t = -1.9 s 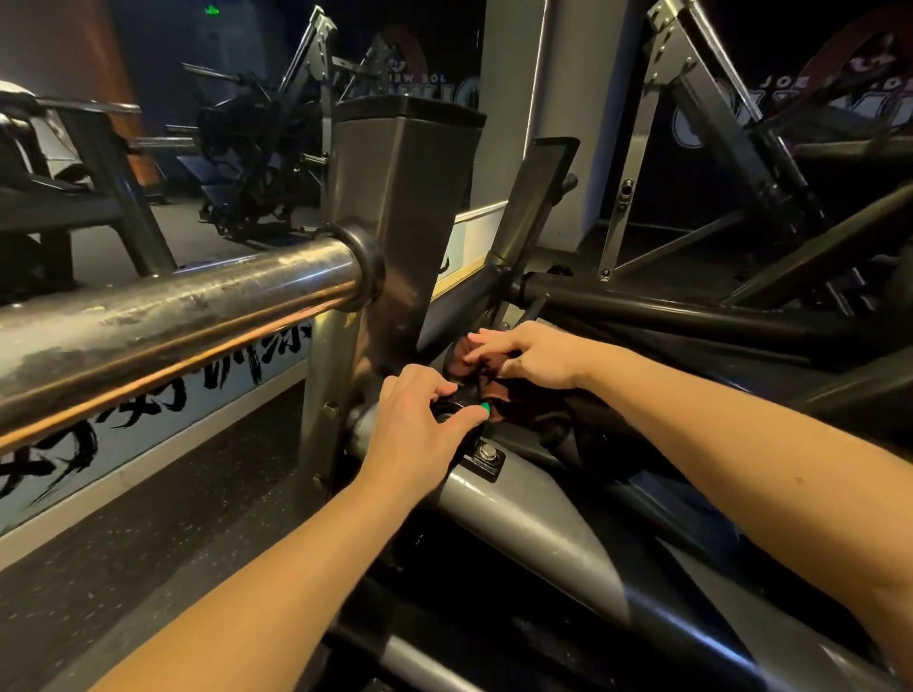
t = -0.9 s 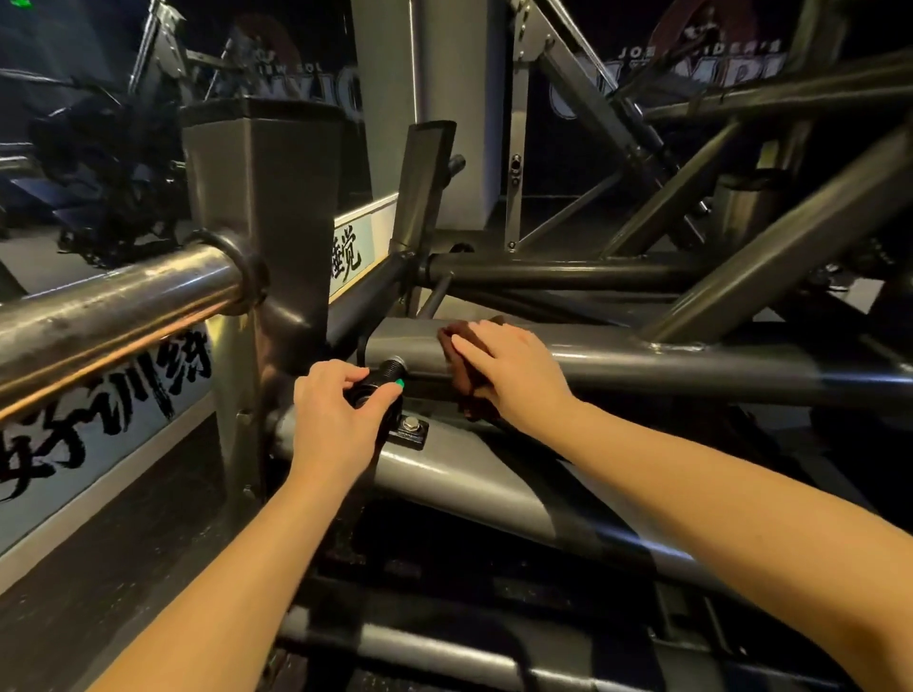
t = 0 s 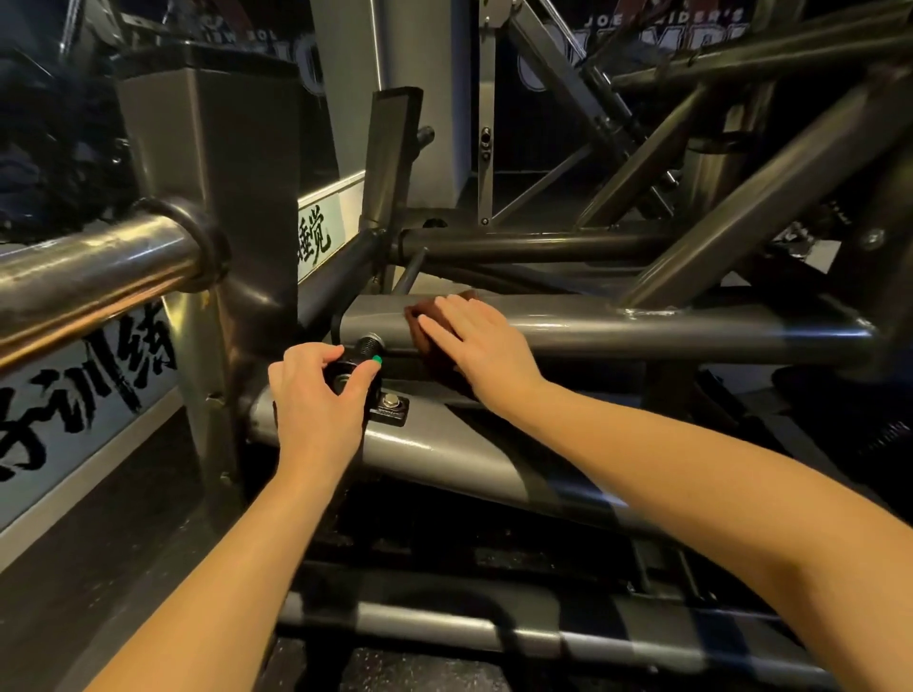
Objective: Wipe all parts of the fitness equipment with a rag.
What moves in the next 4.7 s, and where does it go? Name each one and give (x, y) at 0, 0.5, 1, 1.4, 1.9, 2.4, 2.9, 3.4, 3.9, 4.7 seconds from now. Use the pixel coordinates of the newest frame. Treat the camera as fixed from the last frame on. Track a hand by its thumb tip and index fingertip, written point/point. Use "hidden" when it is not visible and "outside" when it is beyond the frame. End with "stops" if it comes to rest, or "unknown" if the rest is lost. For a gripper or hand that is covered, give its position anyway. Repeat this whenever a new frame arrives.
brown cleaning rag: (431, 337) (605, 345) (633, 458) (655, 491) (674, 500) (589, 486) (502, 467) (426, 445) (415, 444) (294, 428)
left hand: (373, 361)/(343, 348) (404, 366)/(388, 339) (608, 435)/(609, 410) (643, 443)/(628, 452) (689, 433)/(667, 440) (587, 412)/(568, 417) (465, 445)/(455, 437) (366, 452)/(334, 418) (346, 454)/(322, 420) (246, 419)/(200, 400)
right hand: (457, 371)/(429, 308) (617, 368)/(605, 327) (641, 444)/(615, 414) (680, 500)/(658, 483) (702, 505)/(685, 497) (619, 485)/(600, 463) (525, 487)/(503, 444) (412, 422)/(415, 382) (453, 495)/(413, 447) (338, 471)/(290, 430)

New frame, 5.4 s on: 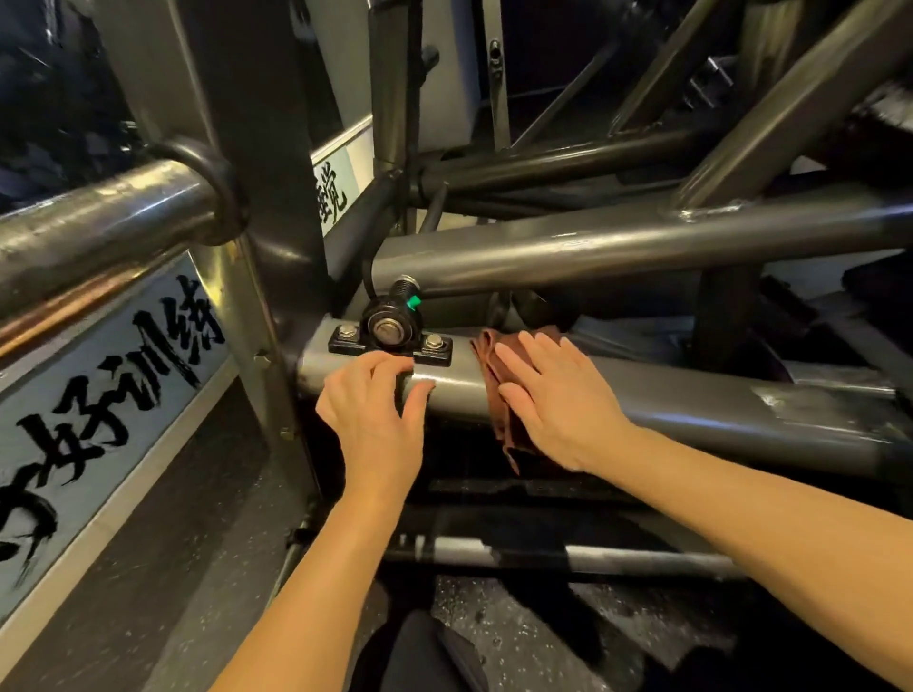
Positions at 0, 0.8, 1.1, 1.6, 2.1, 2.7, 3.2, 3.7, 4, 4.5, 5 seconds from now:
brown cleaning rag: (505, 382) (571, 388) (589, 399) (599, 393) (700, 411) (755, 411) (713, 409) (725, 409) (799, 423) (804, 423) outside
left hand: (423, 384)/(407, 362) (500, 405)/(490, 376) (517, 399)/(503, 369) (562, 397)/(548, 363) (566, 397)/(549, 368) (652, 403)/(633, 368) (671, 425)/(638, 370) (655, 431)/(627, 378) (746, 425)/(710, 376) (791, 418)/(743, 380) (911, 447)/(848, 404)
right hand: (507, 382)/(503, 346) (572, 387)/(565, 361) (594, 406)/(588, 361) (606, 397)/(595, 360) (676, 359)/(665, 353) (766, 382)/(752, 368) (729, 406)/(721, 373) (744, 426)/(743, 390) (824, 433)/(811, 398) (815, 398)/(792, 372) outside/(903, 422)

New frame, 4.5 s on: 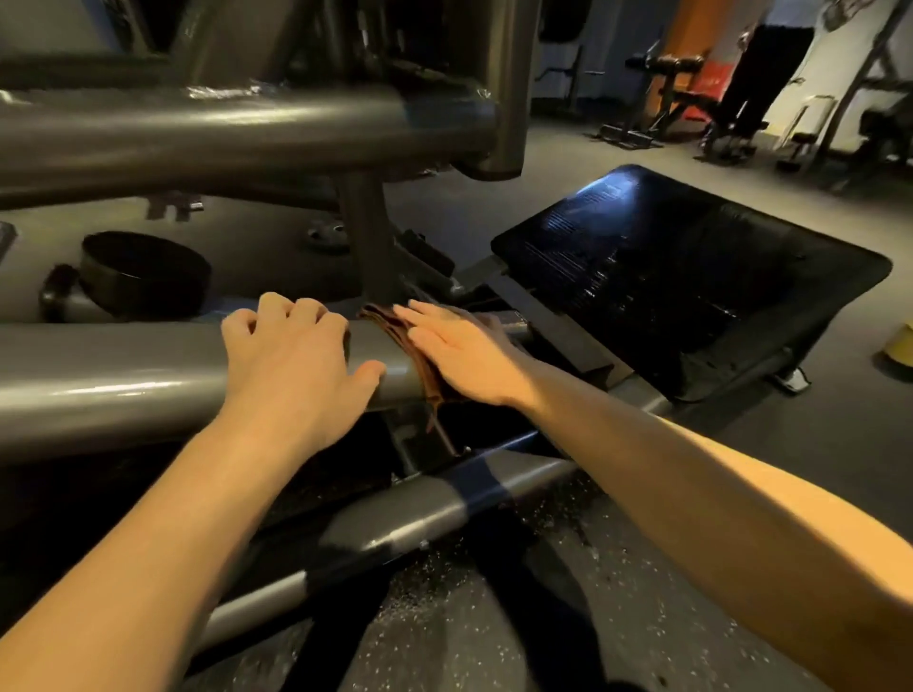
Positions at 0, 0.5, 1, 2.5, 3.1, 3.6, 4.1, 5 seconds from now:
brown cleaning rag: (417, 357) (513, 356) (530, 378) (569, 426) (580, 432) (613, 413) (603, 419) (571, 431)
left hand: (381, 351)/(341, 322) (491, 354)/(447, 328) (531, 360)/(495, 334) (582, 411)/(562, 382) (585, 429)/(572, 404) (586, 423)/(571, 409) (585, 425)/(571, 407) (564, 394)/(559, 374)
right hand: (414, 327)/(400, 307) (520, 336)/(504, 339) (542, 359)/(523, 345) (580, 416)/(566, 420) (589, 428)/(575, 415) (624, 413)/(614, 388) (613, 439)/(611, 412) (572, 438)/(584, 418)

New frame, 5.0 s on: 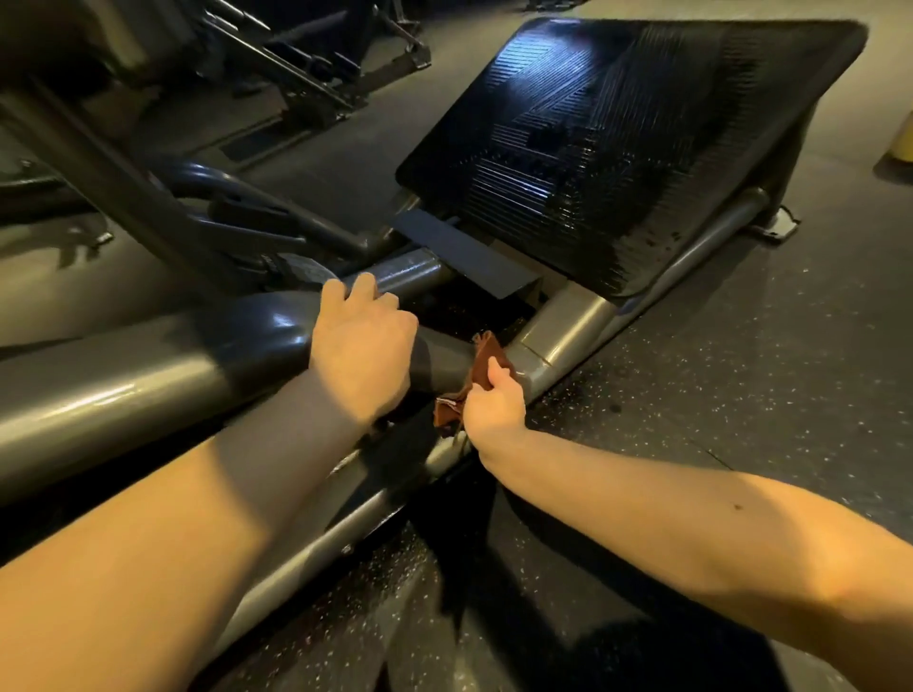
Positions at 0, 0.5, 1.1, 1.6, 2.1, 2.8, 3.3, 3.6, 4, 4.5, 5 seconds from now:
brown cleaning rag: (478, 377) (428, 370) (296, 353) (136, 387) outside outside outside outside outside outside outside
left hand: (412, 347)/(407, 322) (235, 365)/(228, 323) (34, 437)/(30, 395) outside outside outside outside outside outside outside outside
right hand: (477, 385)/(494, 355) (425, 402)/(428, 331) (324, 398)/(288, 305) (191, 438)/(107, 346) outside outside (67, 436)/outside outside outside outside outside

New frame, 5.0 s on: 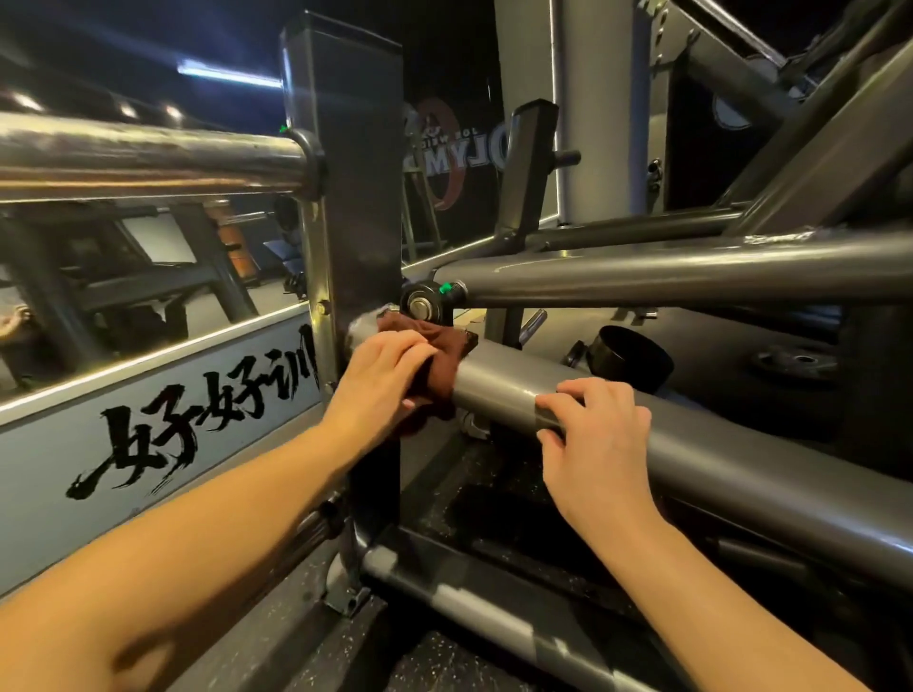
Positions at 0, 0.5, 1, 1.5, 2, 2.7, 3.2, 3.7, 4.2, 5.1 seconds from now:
brown cleaning rag: (434, 360) (467, 389) (531, 628) outside outside outside outside outside outside outside
left hand: (424, 399)/(424, 345) (463, 423)/(467, 387) (546, 581)/(526, 588) (585, 687)/(579, 626) outside outside outside outside outside outside/(636, 631)
right hand: (544, 440)/(545, 407) (554, 440)/(544, 408) (575, 613)/(572, 590) outside outside outside outside outside outside outside

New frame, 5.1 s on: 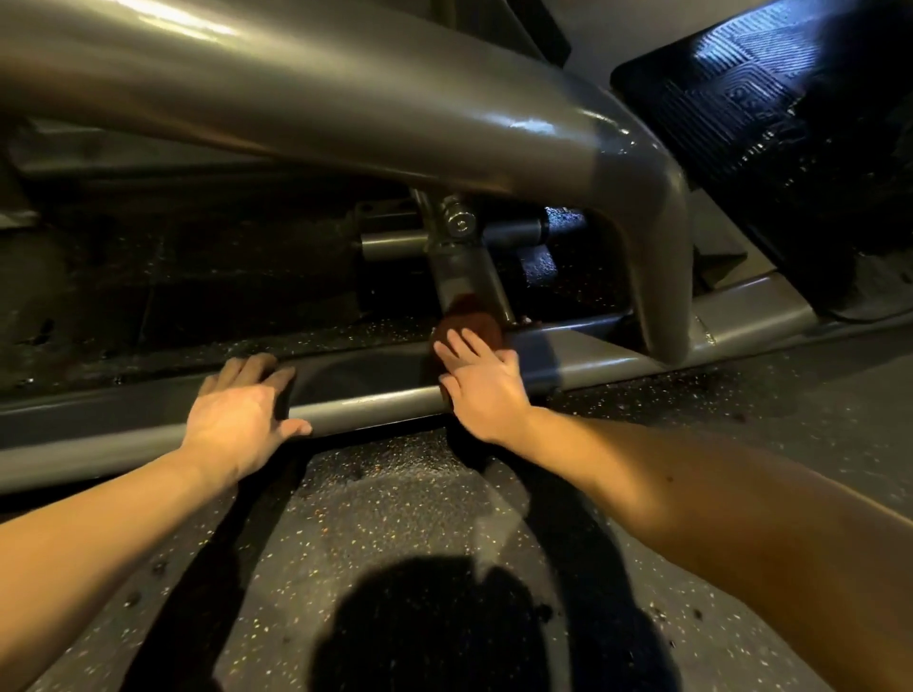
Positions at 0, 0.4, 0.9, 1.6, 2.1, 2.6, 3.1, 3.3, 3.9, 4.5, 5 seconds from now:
brown cleaning rag: (468, 331) (459, 274) (496, 310) (583, 352) (534, 360) (458, 365) (350, 383) (303, 388) (367, 378) (308, 383) (359, 379)
left hand: (312, 425)/(290, 363) (317, 418)/(295, 361) (318, 421)/(292, 362) (311, 422)/(289, 365) (308, 426)/(284, 368) (298, 426)/(282, 367) (224, 443)/(207, 390) (204, 449)/(190, 396) (122, 457)/(97, 413) (103, 460)/(76, 405) (109, 446)/(97, 386)
right hand: (450, 372)/(444, 337) (434, 309)/(431, 288) (479, 338)/(480, 305) (548, 379)/(553, 342) (536, 388)/(522, 354) (456, 403)/(444, 395) (356, 436)/(336, 412) (307, 436)/(281, 412) (379, 440)/(361, 411) (310, 447)/(304, 411) (363, 422)/(336, 367)

